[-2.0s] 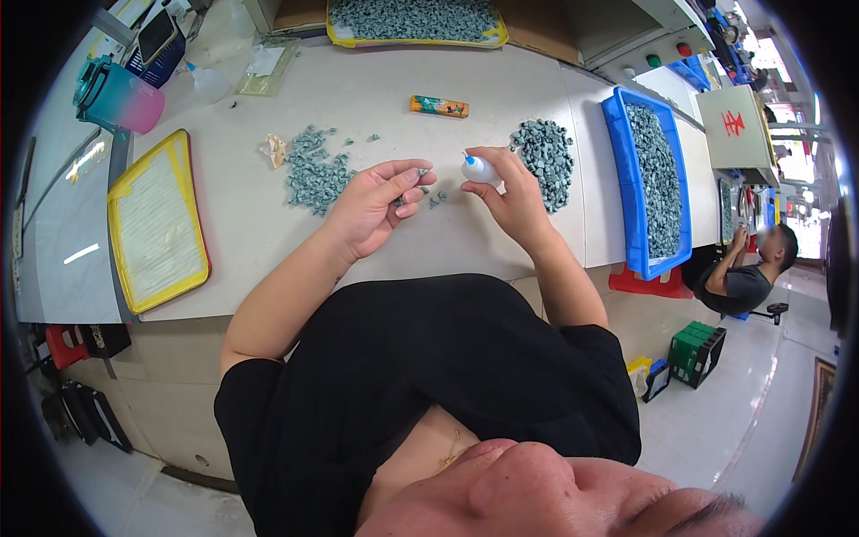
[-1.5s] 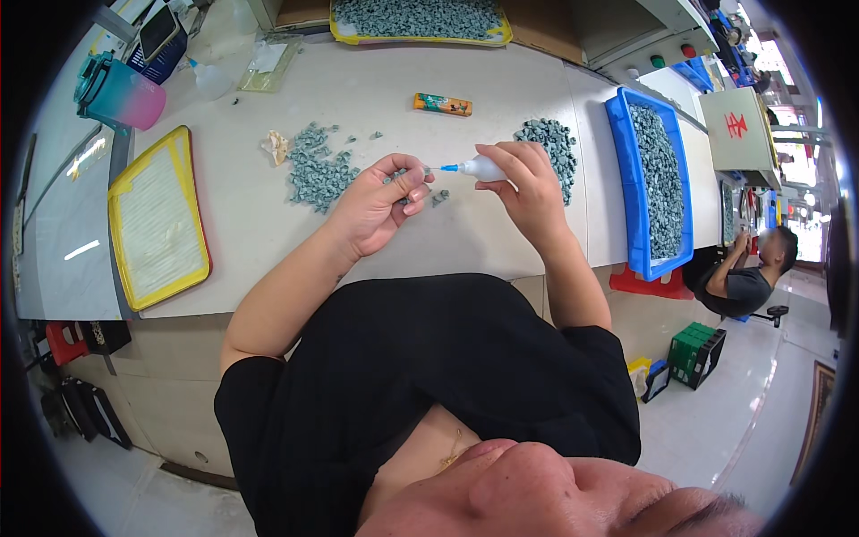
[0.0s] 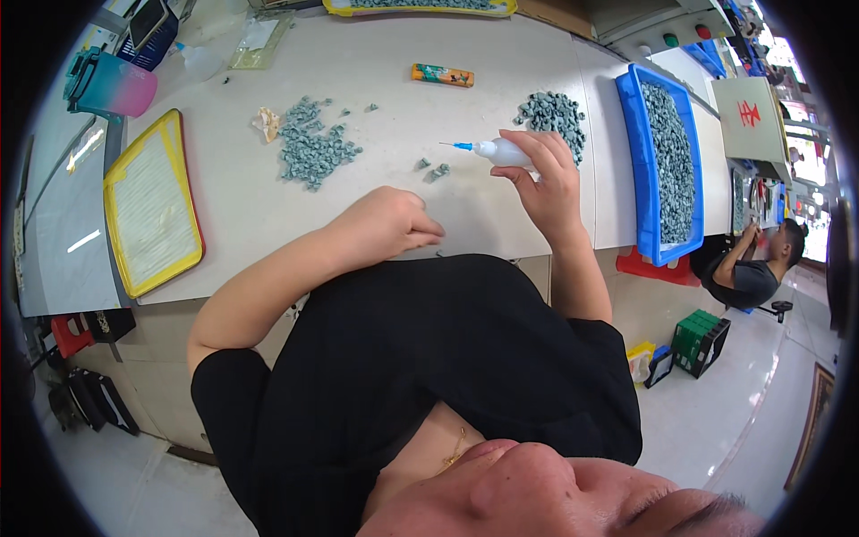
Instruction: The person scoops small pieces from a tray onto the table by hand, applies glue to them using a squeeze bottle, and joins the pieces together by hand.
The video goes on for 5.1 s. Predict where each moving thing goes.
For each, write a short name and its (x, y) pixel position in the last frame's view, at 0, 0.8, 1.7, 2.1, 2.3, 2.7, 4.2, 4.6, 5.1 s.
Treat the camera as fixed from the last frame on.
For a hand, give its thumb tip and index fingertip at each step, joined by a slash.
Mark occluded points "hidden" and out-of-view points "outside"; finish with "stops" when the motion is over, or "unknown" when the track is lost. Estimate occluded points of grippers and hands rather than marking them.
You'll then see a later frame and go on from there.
white squeeze glue bottle with blue needle tip: (503, 152) (523, 163) (498, 137) (488, 145) (484, 147) (483, 146) (474, 129) stops
handful of small grey-green pieces: hidden hidden (390, 177) (396, 173) (398, 175) (397, 176) (400, 197) stops
small grey-green piece: hidden hidden (416, 137) (410, 143) (415, 149) (416, 150) (432, 164) stops
small grey-green piece: hidden hidden hidden hidden hidden hidden hidden (465, 164) (441, 165)
left hand: (432, 241)/(439, 233) (442, 202)/(447, 206) (404, 136)/(415, 135) (402, 131)/(408, 150) (405, 133)/(412, 159) (406, 134)/(410, 161) (424, 154)/(429, 176) stops
right hand: (494, 169)/(505, 135) (502, 178)/(517, 145) (493, 153)/(503, 118) (489, 160)/(491, 127) (490, 158)/(489, 128) (501, 154)/(488, 127) (528, 132)/(524, 113) (474, 167)/(479, 153) (451, 179)/(450, 163)

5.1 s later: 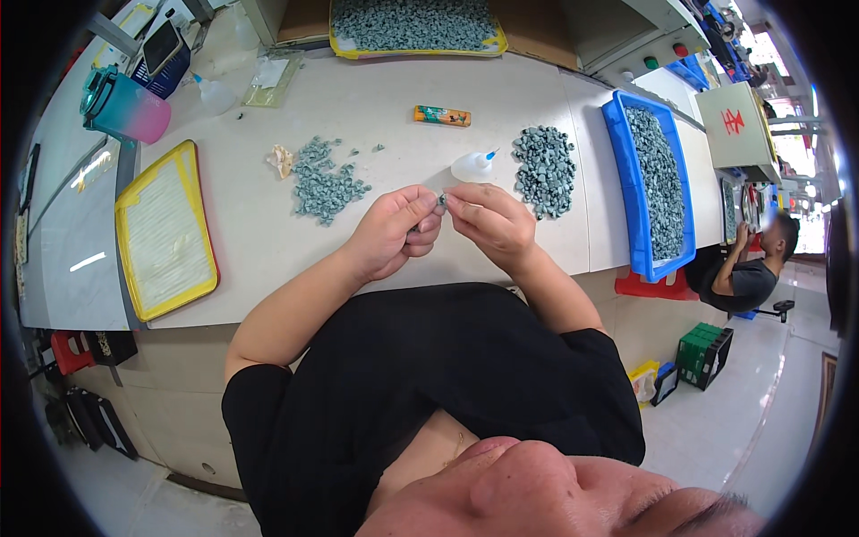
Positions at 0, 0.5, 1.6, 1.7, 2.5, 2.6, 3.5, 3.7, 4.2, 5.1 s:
white squeeze glue bottle with blue needle tip: (472, 166) (472, 166) (472, 166) (472, 165) (486, 178) (482, 177) (482, 175) (497, 158) (463, 164) (463, 164)
handful of small grey-green pieces: (413, 230) hidden (410, 211) (411, 222) (401, 222) (400, 218) (400, 218) (400, 219) (403, 224) (405, 231)
left hand: (431, 195)/(433, 210) (431, 196)/(428, 211) (419, 186)/(436, 187) (422, 188)/(439, 187) (415, 179)/(428, 184) (413, 178)/(427, 182) (415, 178)/(429, 182) (418, 181)/(429, 182) (421, 185)/(429, 191) (428, 188)/(436, 196)
right hand: (453, 213)/(452, 198) (448, 216)/(451, 208) (483, 178)/(500, 145) (468, 182)/(482, 143) (491, 188)/(487, 160) (498, 183)/(486, 159) (507, 178)/(485, 158) (499, 168)/(501, 143) (503, 158)/(501, 135) (470, 188)/(470, 174)

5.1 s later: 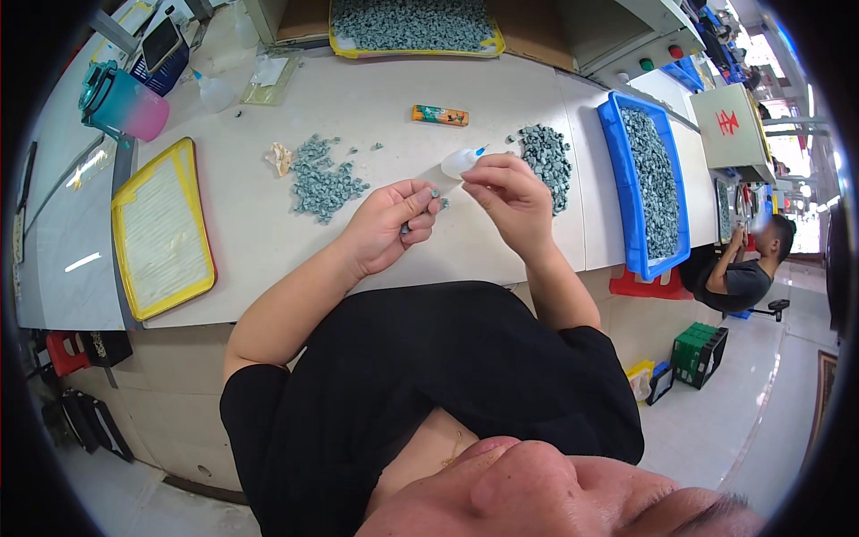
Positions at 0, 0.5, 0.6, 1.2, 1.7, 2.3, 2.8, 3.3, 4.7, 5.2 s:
small grey-green piece: (464, 176) (443, 194) (442, 194) (445, 195) (443, 197) (447, 202) (449, 202) (447, 205) hidden hidden
left hand: (427, 187)/(435, 195) (428, 190)/(435, 202) (427, 190)/(433, 202) (427, 192)/(429, 203) (429, 198)/(429, 209) (432, 201)/(432, 210) (431, 200)/(436, 207) (436, 203)/(437, 216) (422, 187)/(425, 193) (422, 183)/(437, 188)
right hand: (469, 187)/(468, 172) (451, 198)/(452, 191) (451, 198)/(452, 192) (450, 201)/(452, 190) (454, 210)/(452, 198) (451, 207)/(458, 203) (452, 209)/(461, 202) (461, 217)/(461, 208) (471, 191)/(485, 185) (459, 184)/(468, 153)

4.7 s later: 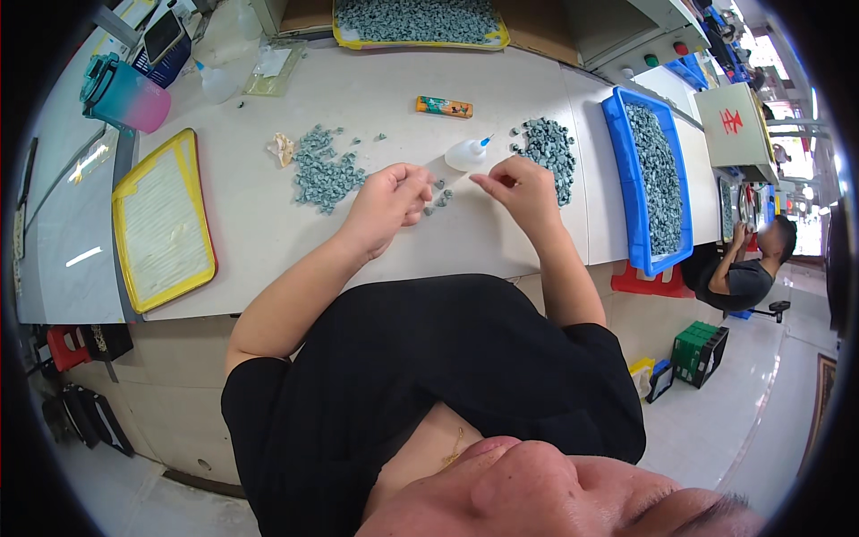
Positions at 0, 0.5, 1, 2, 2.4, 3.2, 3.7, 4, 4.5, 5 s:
white squeeze glue bottle with blue needle tip: (467, 154) (478, 159) (493, 168) (481, 166) (484, 161) (470, 154) stops
small grey-green piece: hidden hidden hidden hidden hidden hidden (521, 143) (501, 168) (449, 189) (444, 183)
right hand: (475, 183)/(489, 177) (463, 175)/(473, 144) (478, 180)/(487, 144) (504, 168)/(491, 150) (502, 165)/(494, 144) (519, 146)/(516, 135) (524, 151)/(527, 141) (503, 177)/(510, 165) (455, 195)/(455, 183) (454, 192)/(453, 175)

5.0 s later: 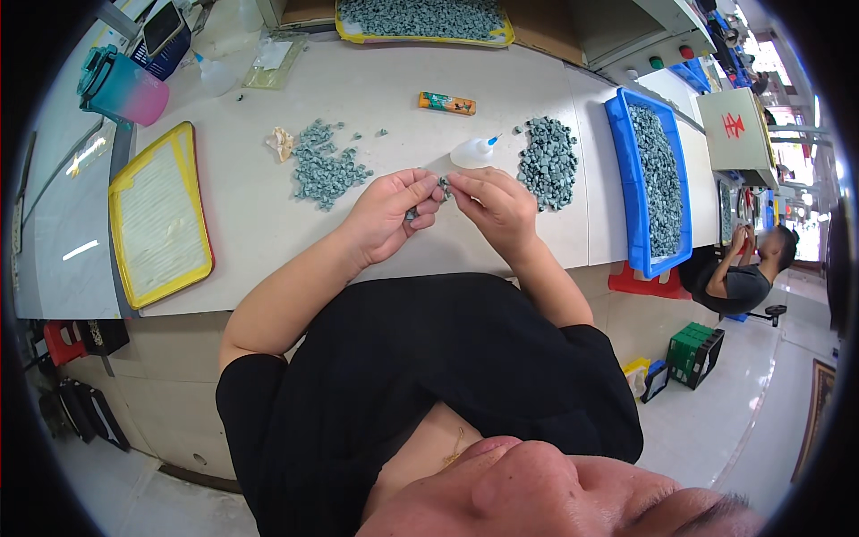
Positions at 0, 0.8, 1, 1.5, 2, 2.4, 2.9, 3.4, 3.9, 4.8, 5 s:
white squeeze glue bottle with blue needle tip: (472, 153) (472, 153) (472, 153) (472, 153) (473, 160) (482, 169) stops
left hand: (431, 176)/(437, 185) (431, 180)/(434, 189) (432, 178)/(433, 186) (426, 182)/(431, 187) (420, 167)/(435, 189) (420, 167)/(446, 171) (422, 173)/(438, 161) (417, 165)/(430, 167) (412, 161)/(421, 177) (416, 164)/(425, 184) (416, 164)/(426, 184)
right hand: (455, 191)/(455, 174) (450, 189)/(454, 183) (451, 191)/(452, 180) (471, 189)/(486, 184) (457, 177)/(473, 150) (468, 182)/(477, 156) (469, 184)/(480, 153) (474, 182)/(484, 150) (488, 176)/(493, 148) (506, 169)/(488, 148) (504, 170)/(490, 148)

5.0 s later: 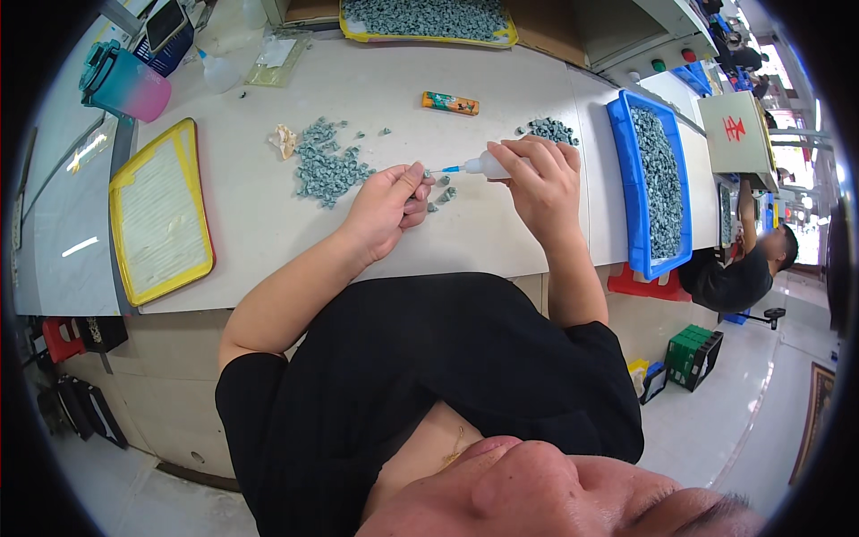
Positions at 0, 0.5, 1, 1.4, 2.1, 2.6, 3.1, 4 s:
handful of small grey-green pieces: hidden hidden (411, 217) (410, 220) (411, 207) (412, 198) (412, 202) (413, 209)
small grey-green piece: (427, 173) (432, 173) (440, 180) (444, 182) (446, 186) (444, 192) hidden hidden
small grey-green piece: hidden hidden hidden (495, 166) (450, 186) (448, 191) hidden hidden
left hand: (419, 163)/(429, 183) (423, 170)/(433, 181) (434, 175)/(440, 190) (436, 180)/(444, 195) (438, 184)/(441, 199) (439, 187)/(439, 198) (434, 181)/(437, 196) (435, 172)/(446, 183)
right hand: (506, 170)/(494, 148) (468, 169)/(479, 142) (528, 138)/(522, 127) (503, 172)/(502, 160) (457, 197)/(457, 186) (452, 198)/(455, 193) (493, 173)/(495, 166) (472, 180)/(479, 146)

